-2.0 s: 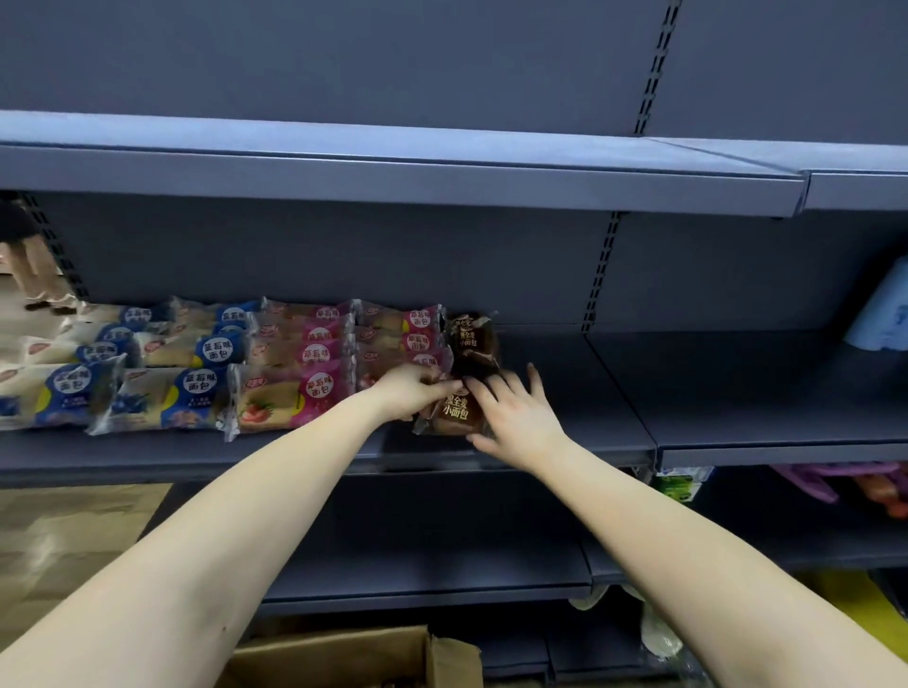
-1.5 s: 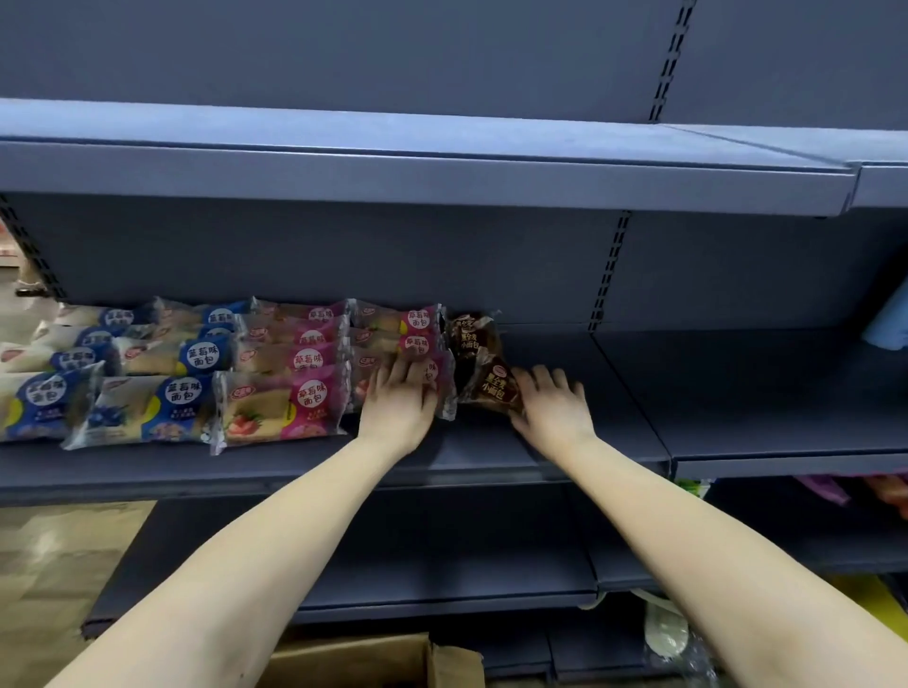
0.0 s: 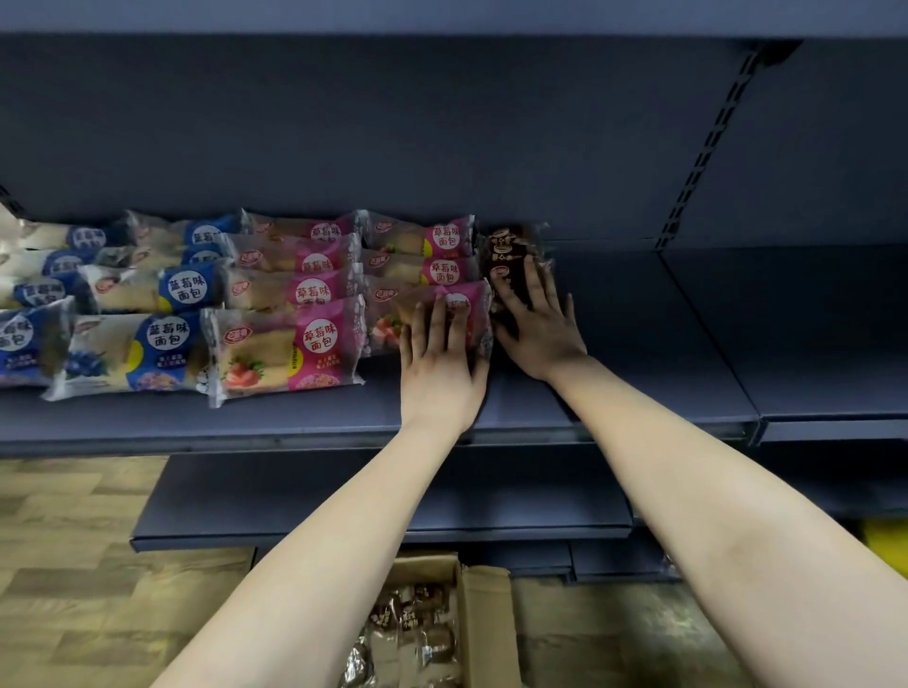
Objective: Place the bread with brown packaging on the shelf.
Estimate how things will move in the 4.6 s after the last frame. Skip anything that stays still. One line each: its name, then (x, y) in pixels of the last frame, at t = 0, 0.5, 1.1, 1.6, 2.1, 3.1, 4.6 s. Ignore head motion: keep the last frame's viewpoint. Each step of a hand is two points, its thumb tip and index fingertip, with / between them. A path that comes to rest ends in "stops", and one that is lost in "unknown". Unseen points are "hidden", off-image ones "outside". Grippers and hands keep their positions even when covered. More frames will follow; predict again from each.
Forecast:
brown-wrapped bread pack: hidden hidden hidden hidden hidden (389, 646) (409, 615)
left hand: (481, 340)/(455, 299) (480, 347)/(452, 300) (461, 372)/(438, 339) (230, 505)/(212, 465) outside/(293, 672) outside (358, 665)/(338, 623)
right hand: (490, 321)/(496, 271) (493, 315)/(496, 264) (492, 360)/(488, 316) (273, 502)/(250, 463) (357, 630)/(332, 595) outside/(365, 685) (412, 637)/(400, 594)

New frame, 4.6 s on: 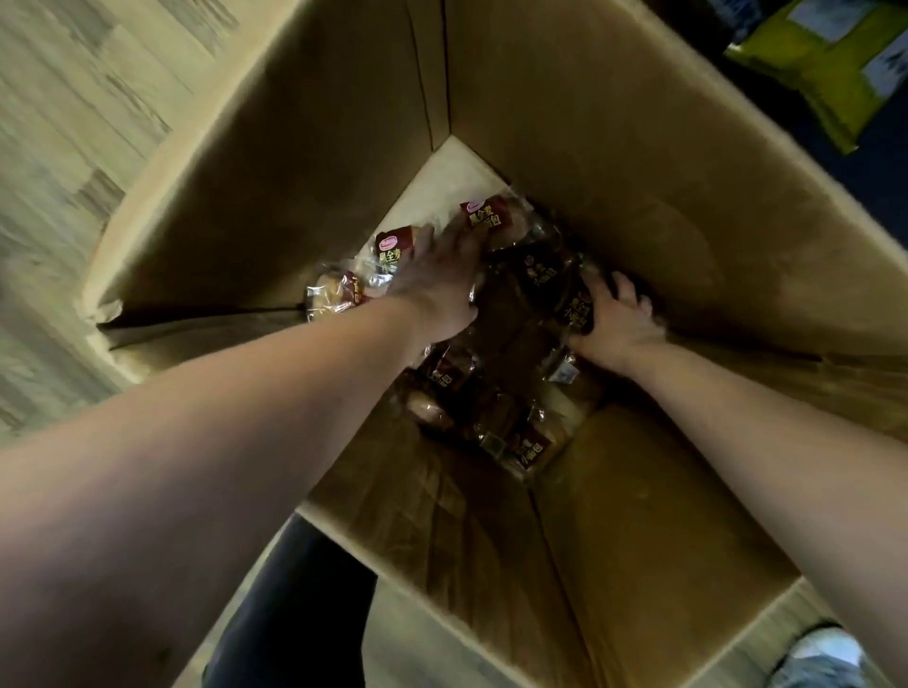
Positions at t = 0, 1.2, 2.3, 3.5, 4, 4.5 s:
brown-wrapped bread pack: (465, 278) (444, 138) hidden hidden hidden hidden
left hand: (470, 303)/(479, 216) (400, 200)/outside unknown
right hand: (562, 337)/(585, 266) (729, 205)/outside unknown

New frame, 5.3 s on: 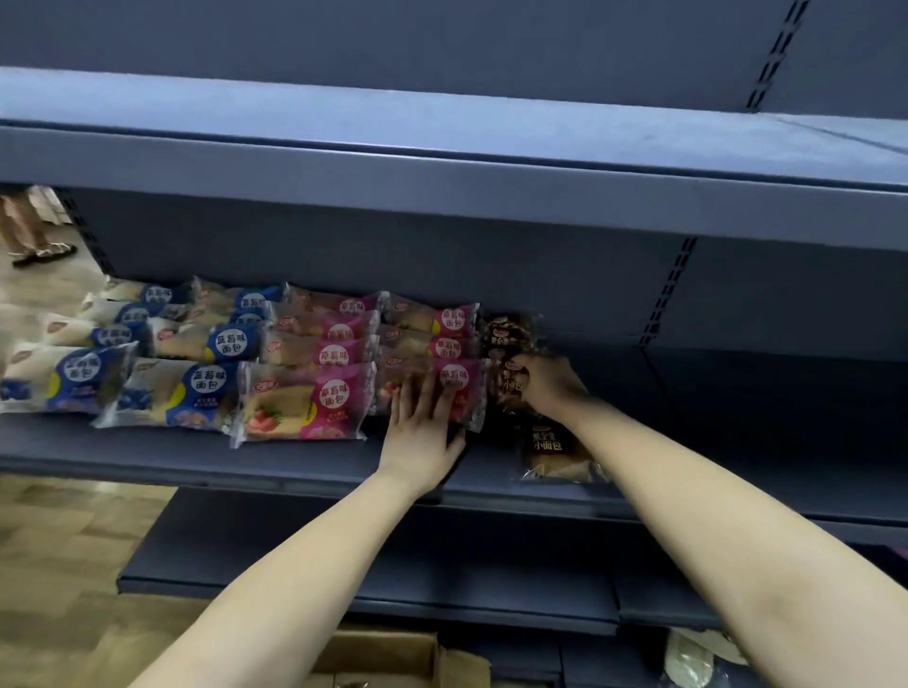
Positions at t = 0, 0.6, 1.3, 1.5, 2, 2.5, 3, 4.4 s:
brown-wrapped bread pack: (556, 451) (556, 451) (548, 445) (520, 420) (506, 410) (505, 405) (520, 409) (520, 409)
left hand: (462, 425)/(449, 374) (457, 423)/(447, 374) (455, 422)/(446, 373) (457, 424)/(447, 376) (456, 424)/(445, 375) (456, 425)/(447, 377) (447, 446)/(428, 399) outside
right hand: (520, 378)/(504, 365) (526, 373)/(533, 350) (543, 471)/(559, 415) (522, 451)/(537, 405) (489, 450)/(494, 395) (488, 442)/(495, 385) (460, 453)/(463, 408) outside

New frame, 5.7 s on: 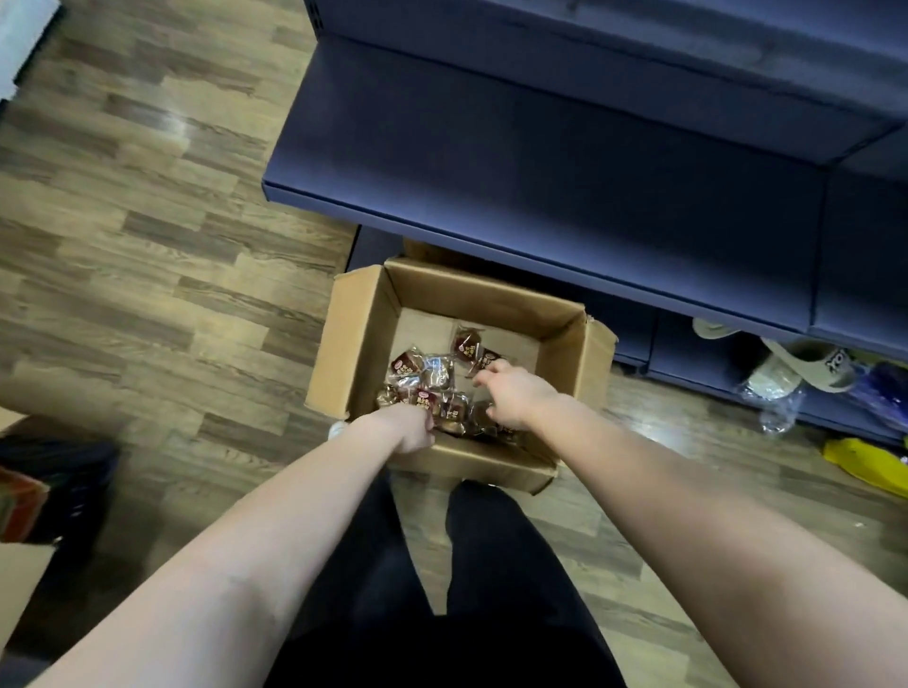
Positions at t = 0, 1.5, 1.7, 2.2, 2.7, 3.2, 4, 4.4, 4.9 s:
brown-wrapped bread pack: (490, 363) (479, 355) (480, 334) (538, 187) outside outside outside outside outside
brown-wrapped bread pack: (437, 372) (439, 358) (438, 349) (450, 217) outside outside outside outside outside
left hand: (431, 435)/(429, 426) (439, 380)/(447, 340) (444, 377)/(440, 325) (441, 259)/(458, 162) (635, 18)/outside outside outside outside outside
right hand: (494, 405)/(472, 368) (474, 366)/(488, 349) (476, 349)/(494, 326) (532, 225)/(555, 171) outside outside outside outside outside

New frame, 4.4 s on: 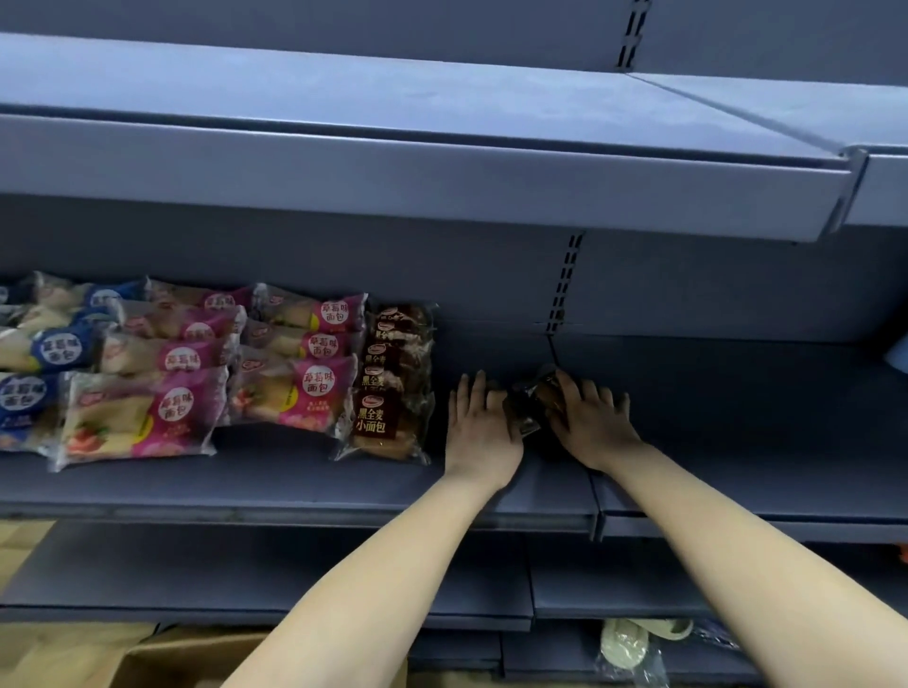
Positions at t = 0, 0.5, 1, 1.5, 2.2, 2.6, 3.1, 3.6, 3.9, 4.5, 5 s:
brown-wrapped bread pack: (550, 396) (478, 336) (460, 323) stops
brown-wrapped bread pack: (514, 411) (491, 409) (488, 401) (493, 409) (521, 473) (537, 471) (501, 455) (463, 396) (467, 431) (468, 375) (456, 347)
left hand: (506, 413)/(500, 381) (510, 407)/(480, 383) (502, 408)/(475, 386) (506, 410)/(485, 379) (510, 516)/(502, 440) (516, 460)/(501, 443) (483, 418)/(476, 423) (472, 406)/(463, 379) (475, 444)/(470, 403) (413, 450)/(395, 403) (412, 450)/(406, 405)
right hand: (549, 408)/(559, 364) (484, 353)/(469, 313) (462, 351)/(449, 310) (547, 383)/(534, 344) (533, 493)/(542, 455) (574, 438)/(565, 464) (510, 490)/(515, 403) (488, 459)/(501, 390) (516, 480)/(474, 411) (487, 402)/(484, 354) (472, 362)/(466, 314)

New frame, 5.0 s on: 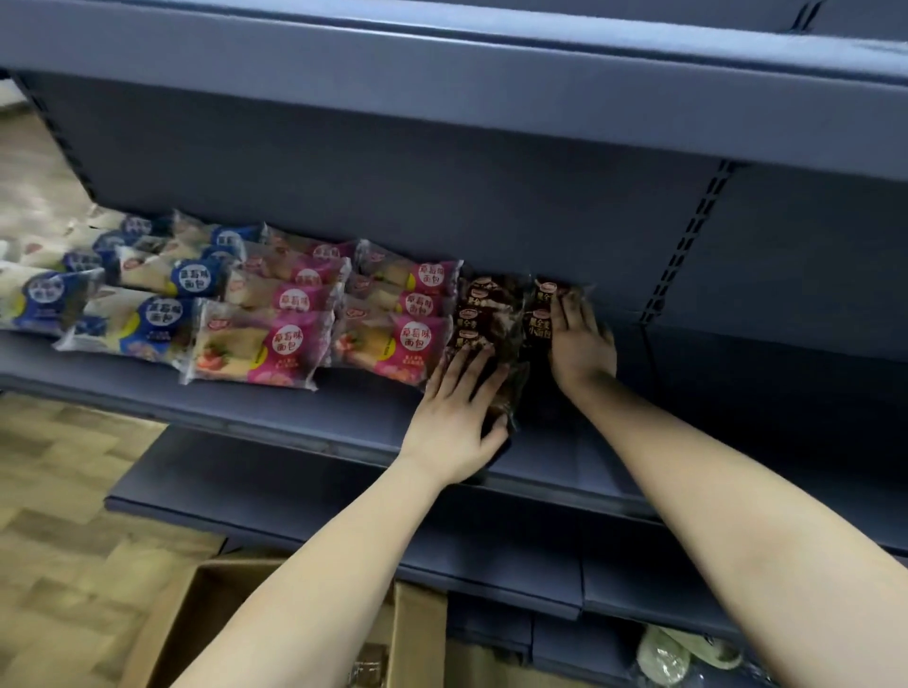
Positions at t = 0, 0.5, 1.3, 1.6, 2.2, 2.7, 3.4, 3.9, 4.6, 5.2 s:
brown-wrapped bread pack: (546, 323) (549, 326) (531, 339) (531, 339) hidden hidden hidden hidden hidden hidden
brown-wrapped bread pack: (248, 662) (248, 662) (248, 662) (248, 662) (248, 662) (248, 662) (261, 659) (270, 657) (100, 610) (15, 368)
brown-wrapped bread pack: (319, 626) (319, 626) (319, 626) (319, 626) (319, 626) (319, 626) (311, 633) (312, 651) (113, 512) (186, 277)
left hand: (500, 415)/(497, 371) (502, 416)/(495, 366) (268, 489)/(276, 440) (201, 566)/(212, 510) outside/(154, 657) outside (268, 659)/(266, 616) (263, 658)/(267, 629) (122, 592)/(132, 559) (27, 335)/(26, 280)
right hand: (562, 340)/(562, 291) (557, 363)/(578, 308) (296, 448)/(309, 423) (242, 517)/(254, 477) (183, 663)/(197, 625) outside/(276, 678) (310, 653)/(302, 605) (305, 669)/(304, 635) (113, 566)/(99, 510) (193, 364)/(176, 305)

